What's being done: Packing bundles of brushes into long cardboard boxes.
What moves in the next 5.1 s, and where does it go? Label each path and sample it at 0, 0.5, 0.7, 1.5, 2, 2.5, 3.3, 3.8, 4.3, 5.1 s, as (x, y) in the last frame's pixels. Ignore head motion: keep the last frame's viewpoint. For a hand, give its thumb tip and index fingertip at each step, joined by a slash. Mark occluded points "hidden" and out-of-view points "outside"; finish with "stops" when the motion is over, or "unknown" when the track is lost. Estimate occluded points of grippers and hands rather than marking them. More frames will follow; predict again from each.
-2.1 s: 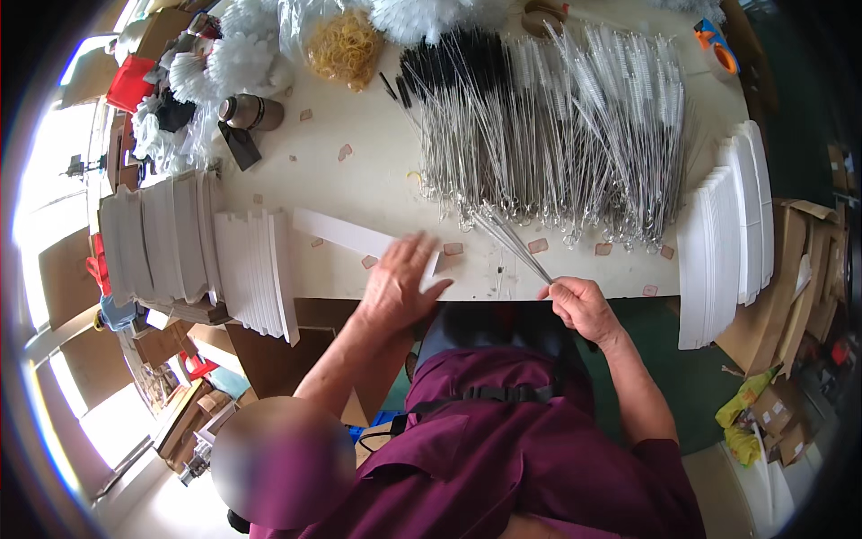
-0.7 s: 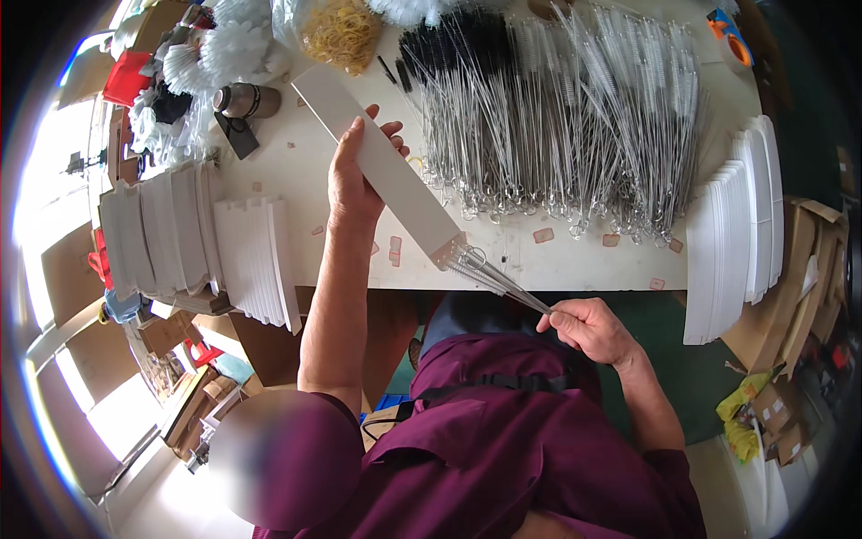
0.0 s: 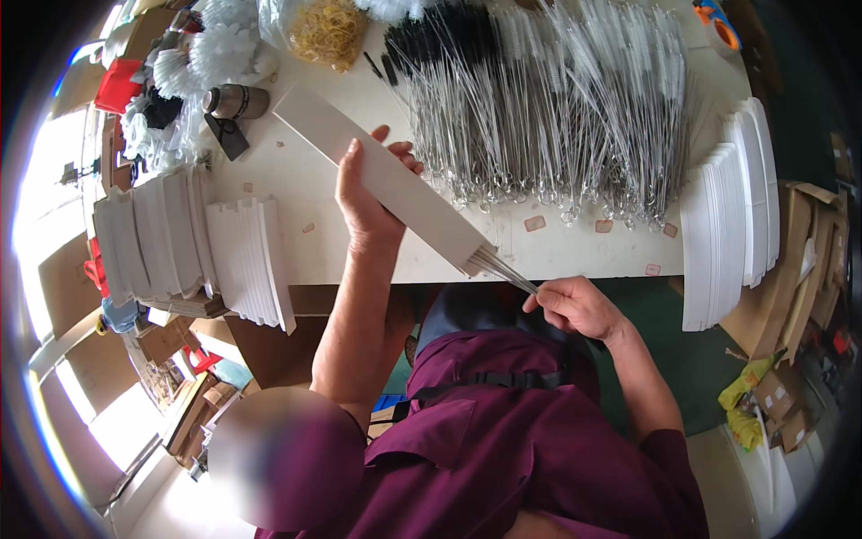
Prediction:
long white cardboard box: (384, 181) (432, 216) (439, 248) (439, 269) (443, 283) (439, 288) (446, 301) (477, 290) (478, 296) (494, 295)
bundle of wire brushes: (505, 271) (511, 266) (513, 265) (522, 257) (522, 260) (526, 268) (519, 263) hidden hidden hidden
left hand: (352, 143)/(385, 128) (458, 247)/(462, 250) (478, 297)/(483, 246) (484, 273)/(477, 242) (491, 282)/(477, 251) (490, 290)/(483, 253) (504, 292)/(489, 249) (513, 298)/(498, 245) (515, 295)/(503, 248) (517, 300)/(503, 267)
right hand: (539, 294)/(530, 310) (517, 269)/(511, 257) (527, 282)/(518, 266) (543, 232)/(536, 239) (538, 239)/(540, 234) (529, 240)/(536, 240) (522, 274)/(529, 243) (525, 282)/(506, 265) (529, 272)/(522, 252) (513, 275)/(517, 274)

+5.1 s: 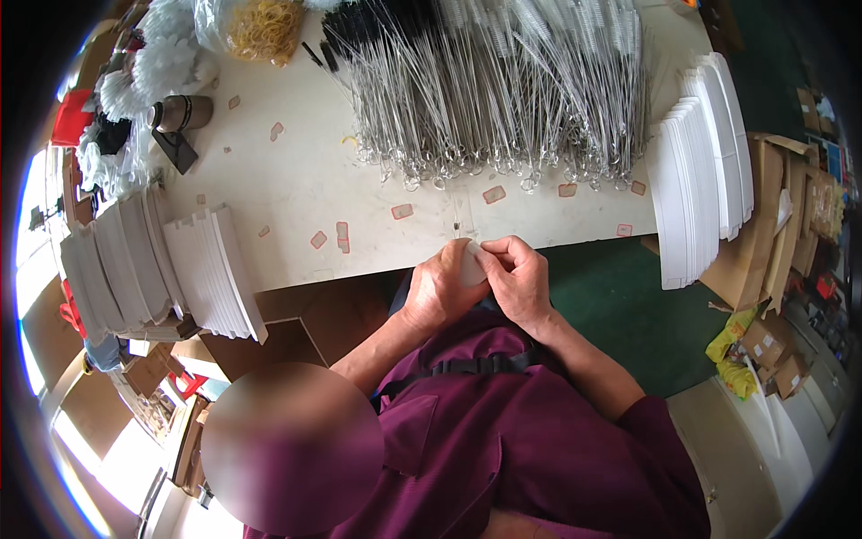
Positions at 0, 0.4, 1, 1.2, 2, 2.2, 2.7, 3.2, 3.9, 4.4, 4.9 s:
long white cardboard box: (461, 274) (462, 274) (450, 270) (450, 270) (218, 290) (241, 272) stops
long white cardboard box: hidden hidden hidden hidden hidden hidden (662, 192) (666, 197) (497, 229) (458, 240) (423, 237)
left hand: (486, 276)/(467, 243) (485, 279)/(466, 247) (469, 271)/(452, 238) (469, 276)/(454, 246) (213, 278)/(198, 269) (259, 245)/(247, 230) (391, 244)/(391, 224) (418, 245)/(418, 227) (506, 257)/(533, 203) (485, 267)/(500, 214) (463, 251)/(468, 201)
right hand: (479, 251)/(483, 249) (483, 247)/(489, 255) (459, 273)/(461, 234) (466, 267)/(463, 240) (513, 241)/(513, 238) (622, 236)/(640, 221) (661, 243)/(685, 224) (671, 247)/(692, 226) (544, 260)/(545, 216) (535, 234)/(536, 219) (506, 240)/(523, 214)

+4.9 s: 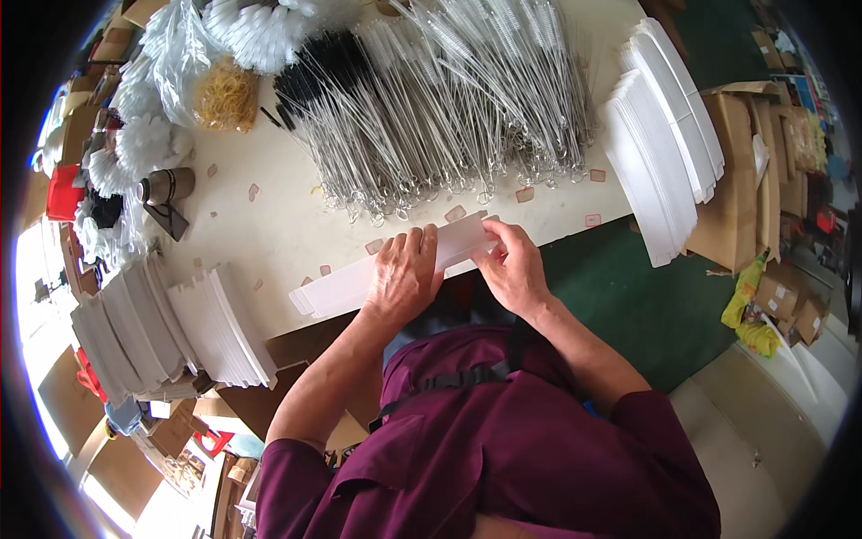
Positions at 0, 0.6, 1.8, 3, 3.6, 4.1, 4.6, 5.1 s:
long white cardboard box: (397, 267) (397, 275) (434, 284) (457, 296) (461, 303) (457, 295) stops
left hand: (437, 273)/(430, 226) (435, 285)/(435, 244) (445, 301)/(435, 265) (456, 309)/(443, 326) (457, 306)/(451, 322) (452, 305)/(447, 310) (445, 300)/(436, 303) (442, 297)/(435, 296)
right hand: (473, 255)/(485, 228) (478, 244)/(473, 257) (461, 295)/(461, 254) (458, 277)/(482, 278) (458, 274)/(483, 280) (457, 270)/(484, 276) (462, 264)/(485, 271) (441, 269)/(457, 276)

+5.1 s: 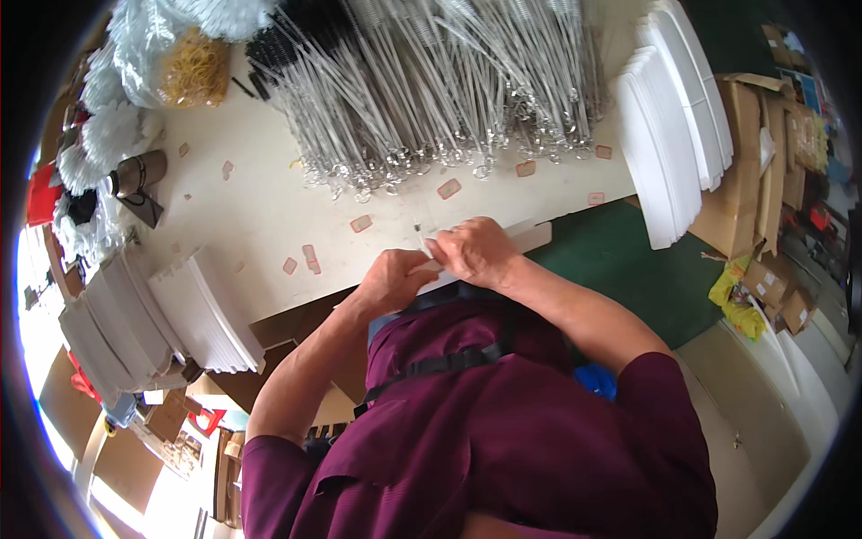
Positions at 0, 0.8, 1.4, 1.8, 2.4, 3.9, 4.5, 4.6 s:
long white cardboard box: (447, 269) (456, 273) (430, 267) (427, 289) (414, 262) (433, 300) (447, 299) (448, 300)
left hand: (435, 276)/(427, 274) (401, 299)/(392, 299) (408, 276)/(389, 286) (421, 304)/(422, 291) (456, 265)/(425, 229) (465, 283)/(438, 244) (469, 295)/(447, 266) (468, 294)/(446, 264)
right hand: (433, 247)/(451, 253) (460, 234)/(483, 243) (506, 177)/(533, 192) (489, 239)/(490, 229) (463, 245)/(466, 217) (463, 268)/(468, 268) stops

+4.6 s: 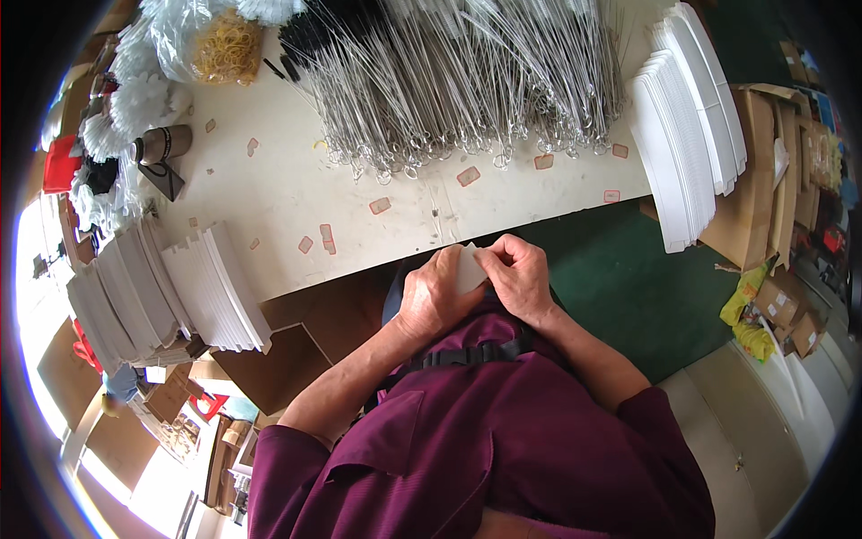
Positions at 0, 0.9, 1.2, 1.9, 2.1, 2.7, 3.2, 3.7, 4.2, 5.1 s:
long white cardboard box: (461, 278) (449, 268) (370, 275) (302, 246) stops
bunch of white-bristled wire brushes: hidden hidden hidden hidden hidden (616, 71) (589, 72) (606, 83) (598, 97) (570, 115)
left hand: (481, 283)/(461, 251) (460, 270)/(446, 242) (405, 274)/(385, 239) (339, 249)/(325, 219) (352, 246)/(339, 216) (524, 159)/(516, 149) (571, 114)/(572, 128) (563, 162)/(566, 169) (531, 187)/(539, 197) (521, 214)/(520, 200)
right hand: (478, 251)/(484, 259) (458, 267)/(455, 237) (487, 221)/(488, 207) (620, 106)/(622, 98) (619, 106)/(622, 104) (617, 106)/(618, 114) (590, 119)/(592, 120) (610, 70)/(591, 68) (616, 74)/(594, 66) (585, 88)/(568, 83)

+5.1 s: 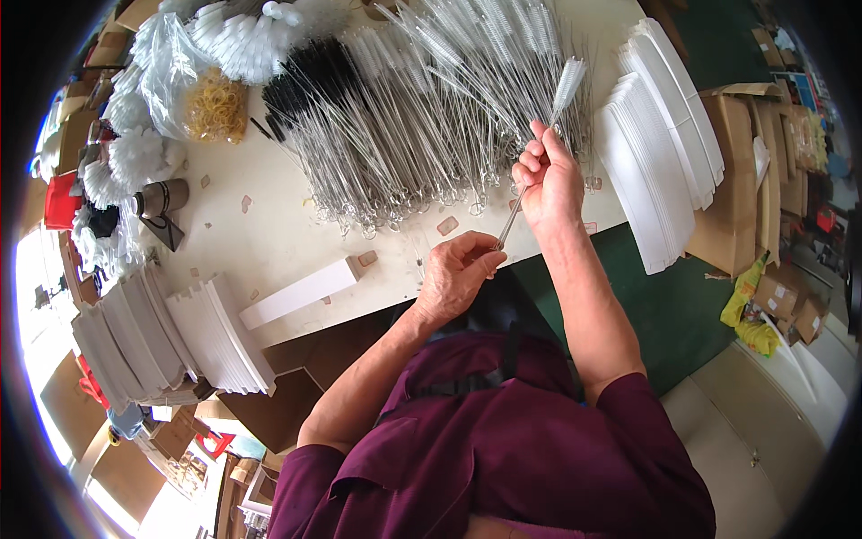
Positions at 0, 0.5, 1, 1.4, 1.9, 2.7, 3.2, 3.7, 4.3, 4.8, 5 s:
bunch of white-bristled wire brushes: (537, 158) (539, 163) (567, 156) (545, 201) (527, 216) (488, 211) (399, 174) (471, 156) (363, 231) (378, 233) (398, 238)
bunch of black-bristled wire brushes: hidden hidden hidden hidden hidden hidden (292, 172) (237, 285) (382, 266) (385, 251) (382, 247)
left hand: (497, 259)/(496, 244) (496, 257)/(499, 258) (493, 264)/(495, 273) (470, 227)/(461, 214) (392, 214)/(382, 206) (396, 208)/(392, 213) (293, 234)/(292, 238) (170, 301)/(176, 307) (316, 258)/(316, 241) (312, 227)/(316, 220) (302, 222)/(308, 218)
right hand: (550, 129)/(534, 125) (551, 136)/(532, 131) (579, 133)/(558, 131) (545, 188)/(529, 193) (526, 210)/(513, 217) (489, 205)/(475, 217) (393, 159)/(382, 174) (473, 149)/(456, 165) (378, 235)/(385, 261) (399, 238)/(398, 259) (413, 244)/(407, 264)

